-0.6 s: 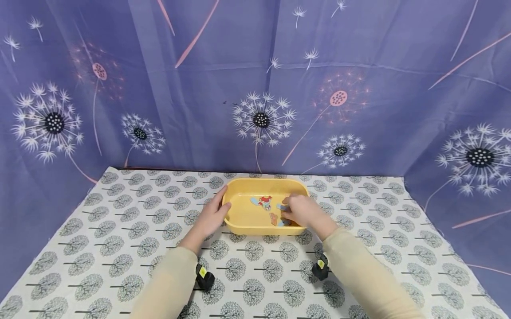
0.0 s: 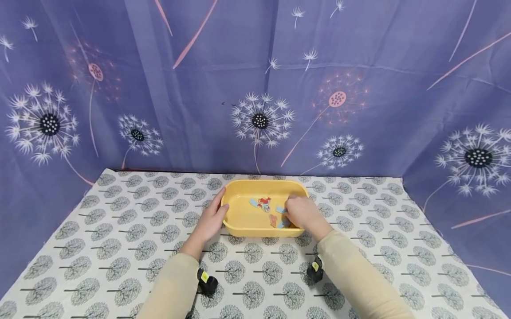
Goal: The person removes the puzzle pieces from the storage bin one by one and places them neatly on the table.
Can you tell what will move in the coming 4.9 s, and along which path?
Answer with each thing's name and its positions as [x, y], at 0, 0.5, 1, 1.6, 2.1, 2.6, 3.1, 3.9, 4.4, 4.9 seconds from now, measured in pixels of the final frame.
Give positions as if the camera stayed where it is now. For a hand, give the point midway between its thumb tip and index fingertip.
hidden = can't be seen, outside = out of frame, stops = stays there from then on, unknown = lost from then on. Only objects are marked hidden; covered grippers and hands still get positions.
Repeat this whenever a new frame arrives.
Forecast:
light blue puzzle piece: hidden hidden hidden hidden [275, 196] [302, 192] [317, 193] [325, 205] stops
light blue puzzle piece: [280, 209] [279, 211] [264, 213] [265, 207] stops
right hand: [289, 215] [288, 215] [273, 217] [266, 207] [283, 199] [311, 193] [329, 193] [336, 200] stops

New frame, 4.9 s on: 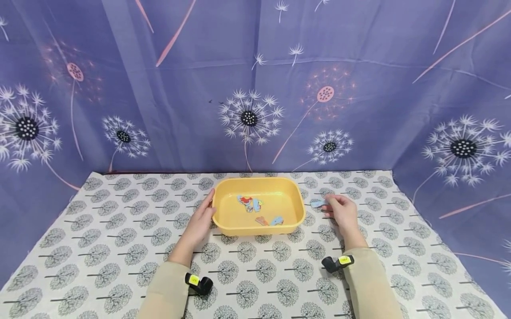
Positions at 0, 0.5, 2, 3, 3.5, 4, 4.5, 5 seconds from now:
light blue puzzle piece: [277, 221] [277, 221] [277, 221] [276, 222] [276, 222] [274, 223] [271, 217] [273, 206]
right hand: [329, 196] [331, 194] [277, 205] [281, 224] [282, 225] [281, 224] [277, 217] [278, 206]

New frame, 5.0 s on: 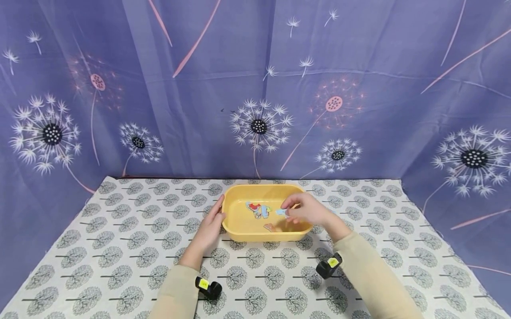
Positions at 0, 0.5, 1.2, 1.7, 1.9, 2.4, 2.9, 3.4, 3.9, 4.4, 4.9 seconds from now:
light blue puzzle piece: [282, 212] [292, 205] [311, 198] [327, 195] [329, 197] [340, 201] [344, 207] stops
right hand: [287, 212] [297, 206] [316, 199] [336, 197] [339, 197] [350, 200] [353, 206] [353, 208] [357, 206] [359, 206] [360, 202]

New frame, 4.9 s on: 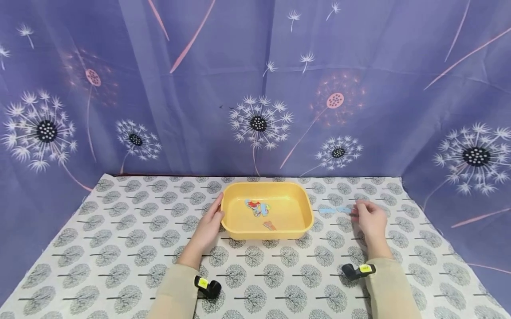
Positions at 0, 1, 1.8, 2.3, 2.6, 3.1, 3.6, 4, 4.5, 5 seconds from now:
orange puzzle piece: [269, 226] [269, 226] [269, 226] [269, 226] [269, 226] [269, 226] [269, 224] [271, 220] [273, 212] [274, 208]
right hand: [361, 200] [322, 193] [292, 200] [279, 212] [271, 219] [269, 224] [271, 226] [271, 221] [273, 209] [274, 205]

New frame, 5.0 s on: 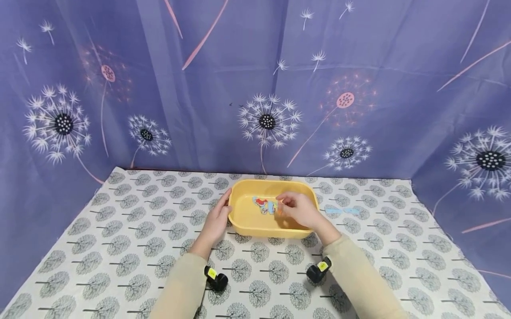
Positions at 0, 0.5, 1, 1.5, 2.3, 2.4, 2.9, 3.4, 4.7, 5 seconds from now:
orange puzzle piece: [280, 206] [284, 202] [300, 198] [323, 199] [355, 207] [357, 206] [368, 207] [368, 211] hidden hidden
right hand: [281, 204] [284, 197] [301, 193] [328, 190] [359, 199] [363, 199] [375, 202] [377, 206] [366, 202] [348, 200]

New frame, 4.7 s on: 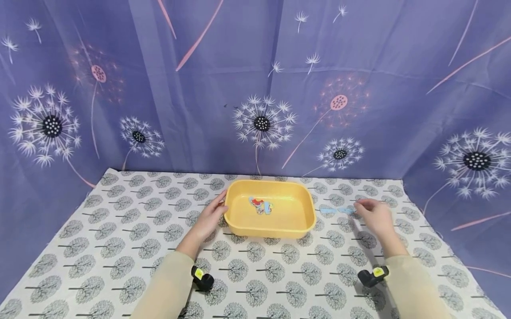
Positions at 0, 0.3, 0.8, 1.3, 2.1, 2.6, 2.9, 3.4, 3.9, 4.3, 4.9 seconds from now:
light blue puzzle piece: [267, 208] [267, 208] [267, 208] [267, 208] [267, 208] [267, 206] [267, 206] [268, 207] [269, 206] [276, 194] [304, 188]
right hand: [359, 202] [342, 200] [318, 197] [307, 192] [275, 203] [272, 207] [271, 209] [273, 208] [276, 203] [282, 193] [313, 188]

